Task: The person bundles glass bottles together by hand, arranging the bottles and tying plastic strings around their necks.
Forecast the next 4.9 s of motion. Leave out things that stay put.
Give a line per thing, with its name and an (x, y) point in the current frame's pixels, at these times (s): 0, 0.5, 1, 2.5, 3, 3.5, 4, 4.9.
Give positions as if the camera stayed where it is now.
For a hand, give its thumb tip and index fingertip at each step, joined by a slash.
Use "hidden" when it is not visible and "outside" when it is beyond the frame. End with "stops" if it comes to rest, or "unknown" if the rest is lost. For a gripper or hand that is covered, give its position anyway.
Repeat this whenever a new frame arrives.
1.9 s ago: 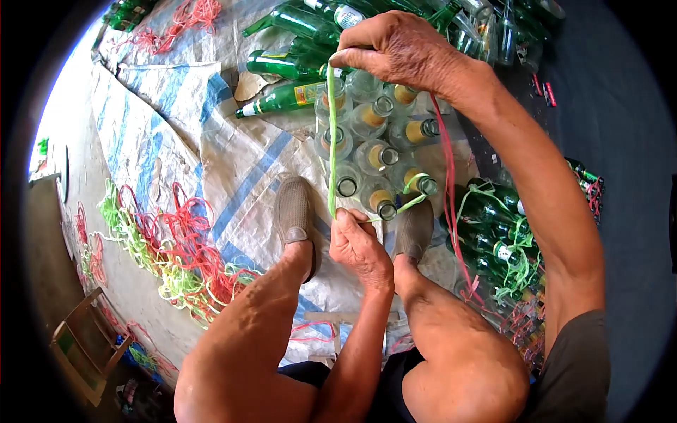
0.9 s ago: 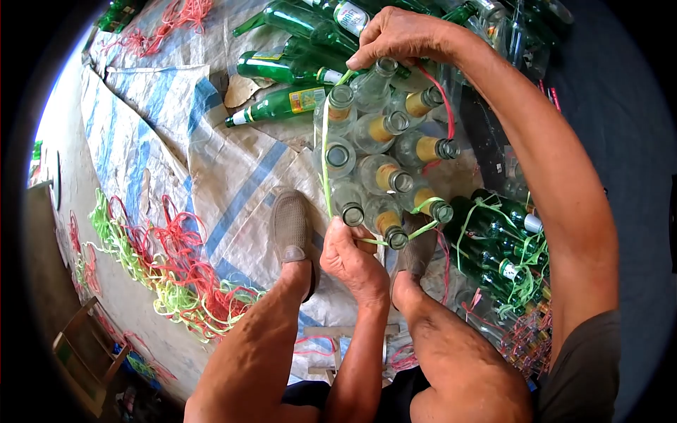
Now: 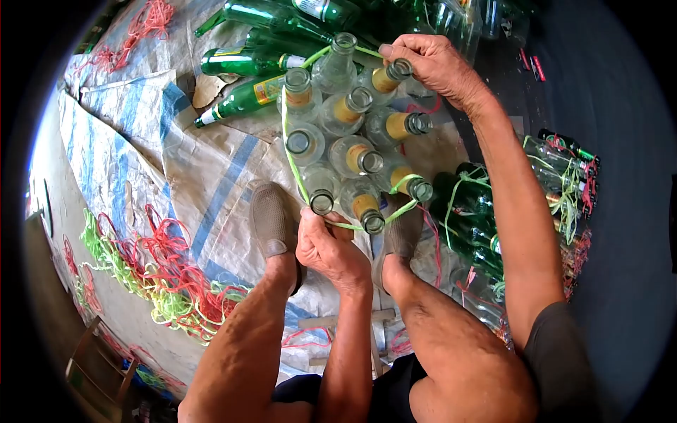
knotted green and red plastic string: (286, 132) (370, 55) (414, 87) (420, 106) (420, 108) (435, 121) (431, 121) (420, 111)
left hand: (306, 211)/(334, 220) (406, 227)/(400, 214) (418, 197)/(388, 170) (413, 190)/(391, 166) (411, 191)/(390, 165) (412, 192)/(394, 166) (410, 191)/(390, 164) (407, 197)/(391, 166)
right hand: (382, 51)/(390, 66) (404, 68)/(403, 76) (430, 108)/(430, 114) (430, 161)/(432, 158) (434, 171)/(436, 165) (452, 171)/(454, 166) (452, 170)/(452, 164) (424, 218)/(423, 214)

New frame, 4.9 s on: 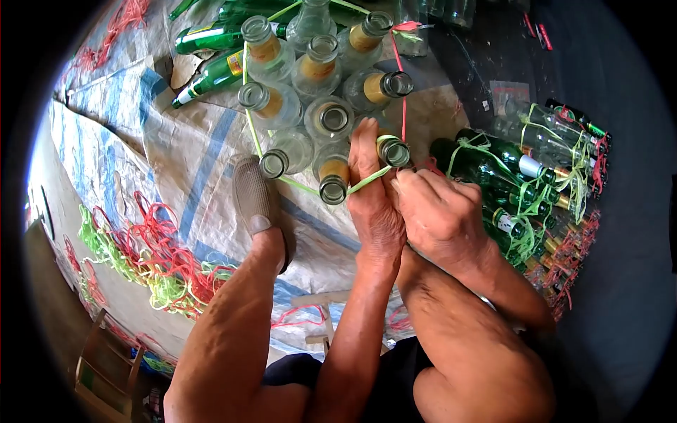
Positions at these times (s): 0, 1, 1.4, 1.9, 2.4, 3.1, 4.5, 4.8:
knotted green and red plastic string: (400, 61) (387, 48) (384, 40) (391, 62) (398, 64) (399, 101) (400, 63) (394, 51)
left hand: (392, 163)/(370, 127) (391, 158)/(379, 138) (387, 160)/(378, 127) (387, 155)/(372, 125) (389, 155)/(364, 126) (390, 189)/(382, 167) (382, 178)/(380, 180) (368, 181)/(369, 187)
right hand: (410, 188)/(408, 183) (368, 147)/(370, 144) (365, 126)/(392, 114) (397, 125)/(423, 123) (418, 162)/(420, 166) (426, 210)/(433, 213) (451, 205)/(440, 191) (383, 169)/(377, 163)

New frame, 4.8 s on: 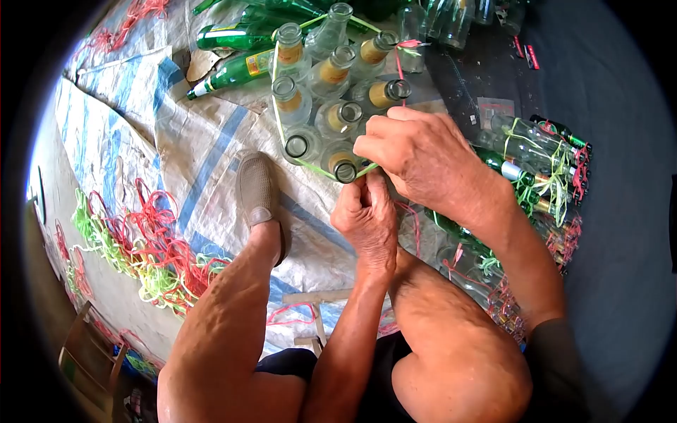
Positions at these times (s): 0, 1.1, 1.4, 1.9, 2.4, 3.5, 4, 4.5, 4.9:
knotted green and red plastic string: (400, 66) (395, 68) (362, 161) (362, 160) (366, 148) (361, 135) (346, 131) stops
right hand: (387, 157)/(382, 151) (380, 166)/(376, 154) (381, 152)/(366, 149) (368, 153)/(363, 150) (371, 115)/(371, 104) (371, 118)/(342, 99) (356, 121)/(326, 103) (344, 117)/(334, 103) (344, 121)/(335, 110)

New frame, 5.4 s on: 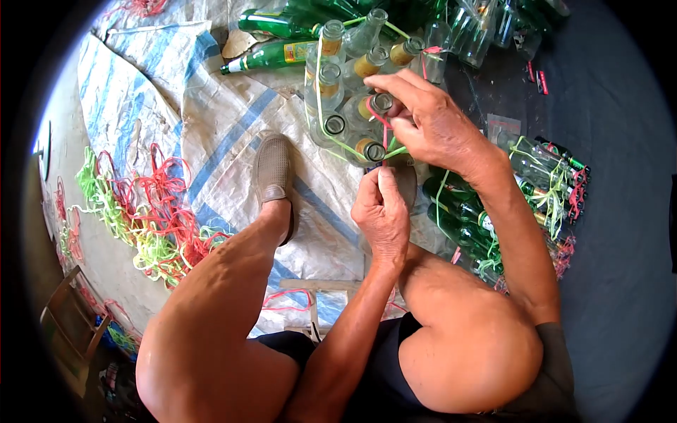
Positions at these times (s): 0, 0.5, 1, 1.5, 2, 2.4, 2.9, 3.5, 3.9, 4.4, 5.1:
knotted green and red plastic string: (385, 127) (389, 133) (392, 137) (396, 138) (389, 134) (389, 136) (387, 136) (385, 136) (378, 144) (352, 150) (354, 138)
left hand: (385, 169)/(391, 171) (379, 176)/(383, 177) (385, 175)/(377, 181) (392, 150)/(372, 151) (366, 132)/(352, 131) (360, 151)/(348, 145) (355, 162)/(353, 162) (352, 159)/(348, 156) (347, 152)/(343, 148) (342, 145)/(343, 150) (348, 139)/(348, 153)
right hand: (401, 122)/(375, 88) (397, 152)/(375, 96) (397, 150)/(375, 97) (393, 149)/(376, 101) (391, 146)/(378, 101) (392, 146)/(377, 98) (389, 147)/(375, 100) (389, 149)/(372, 99) (380, 130)/(360, 115) (378, 140)/(348, 146) (377, 130)/(374, 125)

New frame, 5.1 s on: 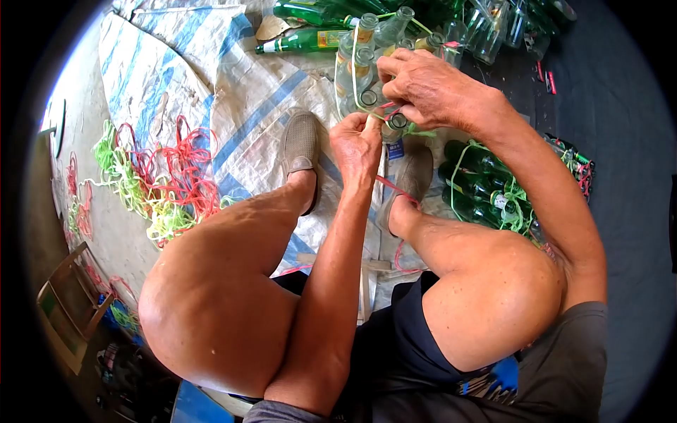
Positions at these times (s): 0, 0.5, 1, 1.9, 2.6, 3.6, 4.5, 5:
knotted green and red plastic string: (385, 109) (404, 106) (409, 98) (402, 96) (396, 100) (400, 106) (396, 103) (390, 101)
left hand: (379, 110)/(378, 124) (386, 110)/(386, 124) (387, 114)/(388, 123) (384, 117)/(387, 122) (375, 114)/(372, 116) (383, 91)/(373, 89) (358, 93)/(352, 92) (351, 95)/(346, 95)
right hand: (406, 102)/(404, 97) (426, 98)/(423, 89) (434, 77)/(437, 70) (419, 69)/(413, 72) (399, 116)/(410, 85) (407, 112)/(413, 86) (403, 114)/(414, 81) (395, 112)/(405, 82)

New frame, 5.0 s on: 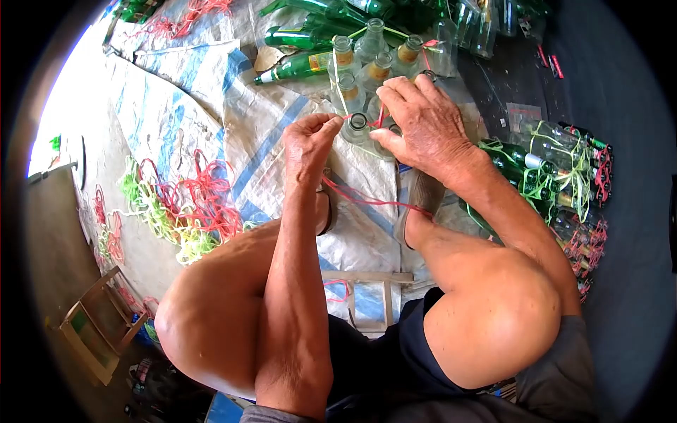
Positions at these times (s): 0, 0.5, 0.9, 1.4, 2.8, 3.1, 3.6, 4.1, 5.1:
knotted green and red plastic string: (378, 119) (351, 113) (353, 113) (356, 112) (385, 104) (384, 103) (383, 102) (383, 105) (375, 101)
left hand: (340, 118)/(338, 119) (347, 113)/(345, 114) (352, 107)/(349, 113) (359, 99)/(354, 107) (358, 100)/(360, 111) (357, 101)/(359, 112) (357, 103)/(359, 114) (356, 104)/(359, 111) (341, 99)/(341, 70)
right hand: (381, 131)/(385, 99) (369, 109)/(350, 107) (376, 112)/(355, 110) (377, 111)/(373, 104) (409, 88)/(416, 88) (412, 87)/(416, 91) (409, 87)/(412, 96) (412, 85)/(414, 87) (385, 142)/(399, 131)

